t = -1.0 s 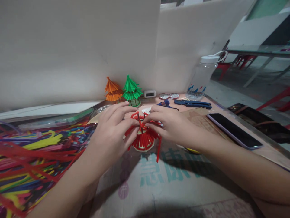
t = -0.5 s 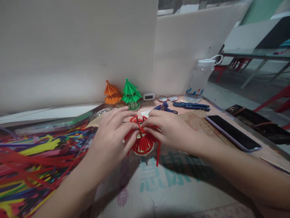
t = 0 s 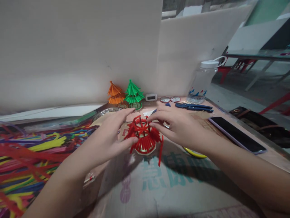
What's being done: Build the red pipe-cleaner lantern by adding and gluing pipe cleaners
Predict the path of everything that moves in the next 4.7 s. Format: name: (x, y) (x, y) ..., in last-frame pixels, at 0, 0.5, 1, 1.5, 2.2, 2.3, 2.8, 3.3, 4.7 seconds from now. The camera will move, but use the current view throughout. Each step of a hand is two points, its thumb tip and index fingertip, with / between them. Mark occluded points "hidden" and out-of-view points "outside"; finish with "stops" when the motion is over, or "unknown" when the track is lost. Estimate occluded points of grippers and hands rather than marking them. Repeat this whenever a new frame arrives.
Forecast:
blue hot glue gun: (167, 105) (167, 105) (167, 105) (167, 105) (167, 105) (167, 105) (167, 105) (167, 105) (180, 88)
left hand: (137, 137)/(136, 110) (146, 136)/(141, 110) (150, 137)/(147, 112) (149, 138)/(145, 112) (142, 136)/(144, 111) (143, 136)/(144, 111) (140, 140)/(140, 112) (132, 125)/(136, 121) (132, 133)/(130, 112)
right hand: (152, 123)/(148, 124) (147, 129)/(145, 130) (146, 131)/(148, 133) (146, 130)/(149, 133) (155, 126)/(151, 127) (156, 125)/(151, 127) (160, 118)/(156, 119) (160, 118)/(158, 120) (174, 95)/(173, 100)

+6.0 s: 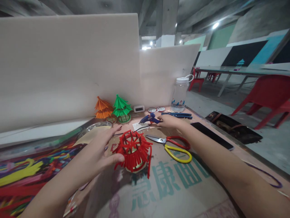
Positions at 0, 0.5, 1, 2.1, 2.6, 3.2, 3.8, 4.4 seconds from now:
left hand: (124, 154)/(121, 128) (129, 159)/(129, 125) (116, 142)/(120, 138) (120, 144)/(123, 142) (121, 146)/(124, 142) (121, 144)/(124, 144) (115, 142)/(119, 131) (121, 143)/(127, 125)
right hand: (158, 125)/(158, 123) (148, 131)/(148, 126) (145, 138)/(143, 135) (144, 139)/(140, 138) (134, 141)/(129, 144) (134, 143)/(128, 147) (134, 142)/(131, 145) (138, 134)/(133, 132)

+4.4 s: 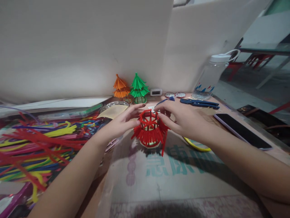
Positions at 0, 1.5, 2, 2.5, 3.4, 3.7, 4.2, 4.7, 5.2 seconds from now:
short red pipe cleaner: (164, 144) (164, 144) hidden hidden (156, 116) (155, 116) (149, 117) (149, 119) (150, 119)
left hand: (141, 120)/(147, 104) (135, 118)/(129, 102) (135, 117)/(131, 105) (135, 115)/(134, 106) (145, 126)/(144, 102) (151, 127)/(149, 104) (144, 116)/(148, 115) (146, 119)/(148, 119) (147, 119)/(148, 120)
right hand: (160, 114)/(154, 112) (181, 131)/(176, 134) unknown

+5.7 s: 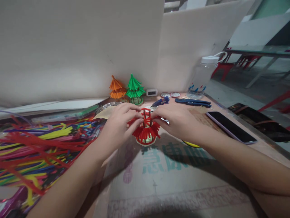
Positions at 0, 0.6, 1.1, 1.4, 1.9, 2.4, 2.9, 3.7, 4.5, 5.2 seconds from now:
scissors with red and yellow handles: (188, 143) (188, 143) (188, 143) (188, 143) (188, 143) (188, 143) (188, 143) (188, 143) (188, 143) (181, 130)
short red pipe cleaner: (145, 118) (147, 119) (147, 120) (144, 119) (144, 119) (144, 118) (144, 118) (151, 114) (110, 58) (156, 83)
left hand: (142, 118)/(143, 119) (150, 123)/(149, 120) (148, 122)/(148, 120) (141, 123)/(142, 118) (138, 118)/(139, 118) (139, 118)/(139, 119) (140, 118)/(141, 119) (151, 129)/(161, 115) (98, 79)/(101, 84) (143, 95)/(138, 99)
right hand: (154, 117)/(153, 121) (152, 118)/(151, 122) (152, 118)/(149, 121) (152, 117)/(149, 121) (151, 118)/(150, 121) (149, 119)/(149, 121) (150, 119)/(149, 121) (159, 114)/(159, 115) (178, 108)/(172, 100) (187, 131)/(177, 124)

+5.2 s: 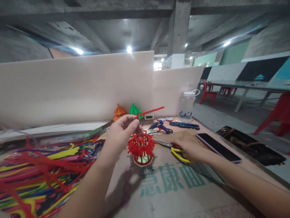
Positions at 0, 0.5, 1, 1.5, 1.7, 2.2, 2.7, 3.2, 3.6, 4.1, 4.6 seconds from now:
blue hot glue gun: (159, 126) (159, 126) (159, 126) (159, 126) (159, 126) (159, 126) (159, 126) (159, 126) (154, 123) (149, 113) (154, 124)
scissors with red and yellow handles: (174, 150) (169, 141) (167, 141) (167, 141) (166, 140) (167, 131) (170, 147) (165, 149) stops
short red pipe cleaner: (150, 111) (142, 103) (161, 124) (161, 124) (158, 122) (161, 140) (166, 164) stops
left hand: (142, 120)/(138, 123) (124, 112)/(123, 114) (149, 131)/(148, 133) (149, 133)/(149, 133) (150, 132)/(149, 134) (142, 124)/(140, 125) unknown
right hand: (180, 152)/(172, 145) (161, 148)/(158, 135) (161, 153)/(152, 140) (162, 153)/(153, 141) (162, 151)/(153, 139) (157, 134)/(158, 127) (167, 150)/(167, 146) (167, 130)/(168, 126) (158, 130)/(159, 127) (162, 117)/(163, 121) (164, 137)/(164, 137)

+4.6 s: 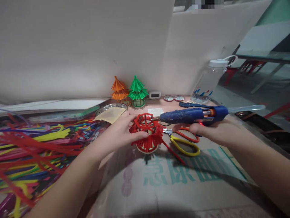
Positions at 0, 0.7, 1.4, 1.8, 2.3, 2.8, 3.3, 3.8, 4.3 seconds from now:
blue hot glue gun: (195, 116) (184, 123) (185, 127) (185, 127) (185, 128) (185, 128) (187, 123) stops
left hand: (149, 132)/(148, 119) (142, 130)/(139, 113) (146, 133)/(140, 126) (146, 133)/(141, 125) (147, 132)/(143, 124) (147, 132)/(142, 124) (140, 131)/(138, 119) stops
right hand: (183, 127)/(179, 124) (175, 133)/(179, 131) (174, 140)/(180, 129) (176, 141)/(180, 130) (175, 140)/(178, 129) (176, 138)/(173, 126) (181, 131)/(176, 127) (178, 129)/(179, 124) (178, 128)/(178, 123)

